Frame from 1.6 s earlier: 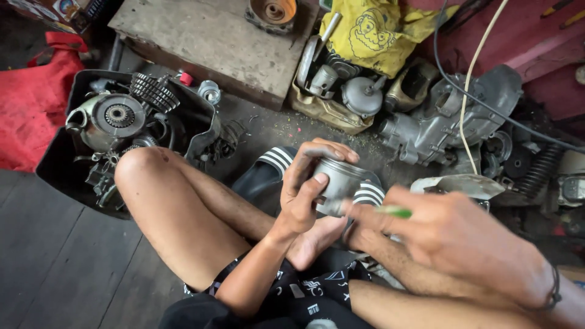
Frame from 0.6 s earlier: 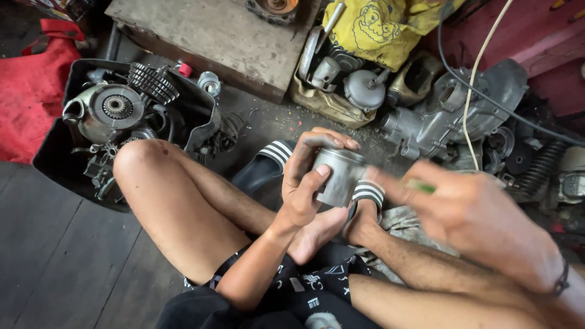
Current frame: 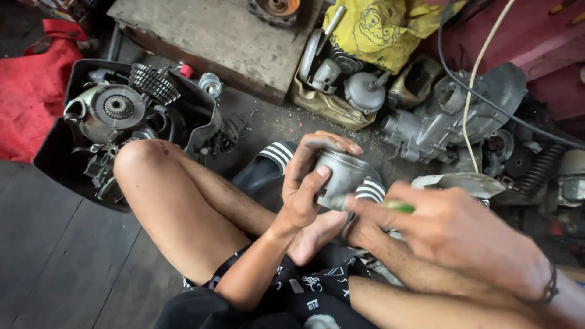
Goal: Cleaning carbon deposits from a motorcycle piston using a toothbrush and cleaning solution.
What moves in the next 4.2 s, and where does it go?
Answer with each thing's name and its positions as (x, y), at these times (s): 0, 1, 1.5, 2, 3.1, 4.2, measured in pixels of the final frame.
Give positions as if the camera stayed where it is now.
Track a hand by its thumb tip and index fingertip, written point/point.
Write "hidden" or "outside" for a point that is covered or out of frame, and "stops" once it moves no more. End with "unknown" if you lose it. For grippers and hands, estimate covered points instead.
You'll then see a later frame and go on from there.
silver motorcycle piston: (341, 178) (336, 178) (332, 177) (354, 191) (370, 182) (365, 175)
green and white toothbrush: (389, 207) (409, 188) (425, 176) (415, 150) (417, 147) (445, 158)
left hand: (327, 170)/(341, 149) (324, 172)/(337, 147) (336, 190)/(324, 121) (364, 217)/(338, 124) (360, 198)/(370, 137) (378, 208)/(382, 168)
right hand: (407, 231)/(350, 197) (411, 211)/(366, 175) (429, 189)/(398, 158) (386, 195)/(396, 103) (397, 200)/(402, 108) (429, 170)/(433, 155)

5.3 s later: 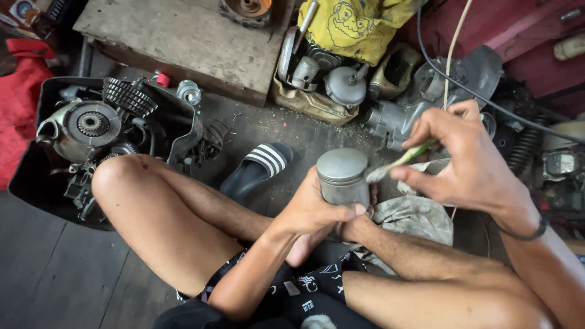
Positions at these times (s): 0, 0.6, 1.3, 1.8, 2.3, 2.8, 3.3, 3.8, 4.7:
green and white toothbrush: (413, 153) (414, 149) (408, 146) (418, 140) (404, 156) (420, 138) (408, 158) (421, 139) (408, 155)
left hand: (356, 211)/(361, 170) (362, 213)/(368, 180) (360, 210)/(366, 169) (363, 213)/(367, 173) (366, 215)/(372, 175) (364, 210)/(366, 172) (369, 208)/(369, 173) (366, 204)/(362, 161) (372, 207)/(369, 170)
right hand: (395, 178)/(412, 153) (398, 175)/(414, 146) (390, 176)/(403, 148) (400, 163)/(416, 135) (377, 198)/(400, 158) (395, 168)/(416, 136) (379, 200)/(404, 159) (396, 175)/(416, 140) (378, 199)/(404, 158)

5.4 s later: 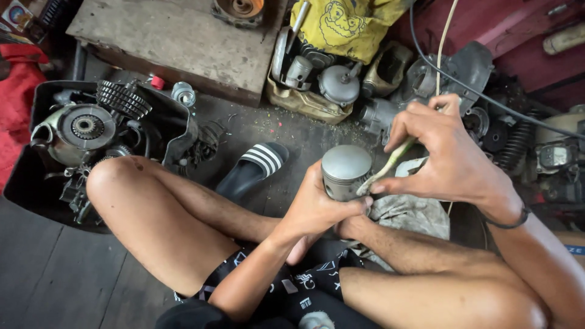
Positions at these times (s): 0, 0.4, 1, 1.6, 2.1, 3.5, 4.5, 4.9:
silver motorcycle piston: (346, 172) (346, 174) (351, 178) (350, 176) (341, 177) (332, 169) stops
green and white toothbrush: (401, 150) (400, 150) (398, 161) (402, 154) (413, 137) (398, 135) (397, 141) (391, 142)
left hand: (365, 205)/(360, 167) (362, 206)/(358, 166) (368, 211)/(364, 171) (367, 208)/(365, 169) (362, 209)/(359, 165) (352, 196)/(343, 156) (356, 199)/(349, 163) (355, 197)/(352, 168)
right hand: (376, 194)/(396, 155) (376, 194)/(393, 152) (372, 206)/(394, 164) (380, 195)/(399, 153) (379, 181)/(406, 142) (367, 177)/(389, 144) (364, 183)/(388, 145) (361, 187)/(384, 146)

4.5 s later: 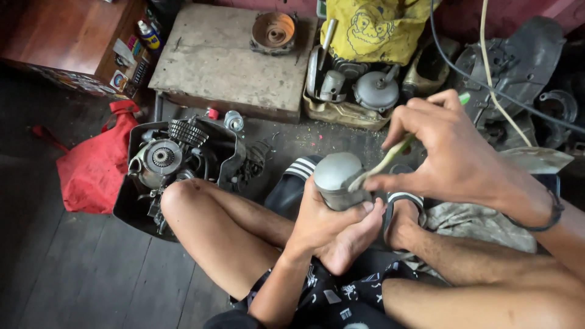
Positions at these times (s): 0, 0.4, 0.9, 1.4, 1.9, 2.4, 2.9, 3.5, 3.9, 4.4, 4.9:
silver motorcycle piston: (341, 181) (340, 180) (341, 178) (340, 177) (341, 177) (341, 175) (340, 180) (347, 186) (352, 192) (353, 195) (355, 198)
green and white toothbrush: (402, 146) (398, 148) (399, 151) (408, 137) (400, 143) (396, 151) (408, 142) (411, 150) (396, 170) (411, 146) (398, 156)
left hand: (367, 208)/(358, 172) (366, 206)/(361, 177) (365, 206)/(356, 171) (362, 201)/(356, 169) (365, 202)/(355, 168) (364, 204)/(357, 172) (366, 205)/(354, 169) (371, 206)/(350, 163) (371, 210)/(353, 167) (371, 208)/(356, 172) (369, 210)/(360, 173)
right hand: (371, 192)/(395, 151) (370, 196)/(393, 152) (372, 198)/(393, 155) (376, 180)/(403, 144) (370, 190)/(394, 149) (367, 197)/(391, 156) (378, 186)/(403, 149) (382, 195)/(405, 153) (372, 214)/(390, 175) (379, 190)/(409, 148) (370, 199)/(393, 158)

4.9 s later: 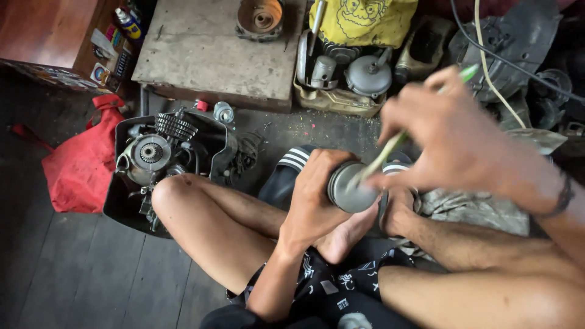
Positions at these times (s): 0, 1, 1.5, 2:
green and white toothbrush: (398, 141) (405, 139) (413, 124) (392, 153)
right hand: (368, 188)/(391, 143) (373, 191)/(399, 143) (379, 174)/(406, 127) (363, 200)/(389, 154)

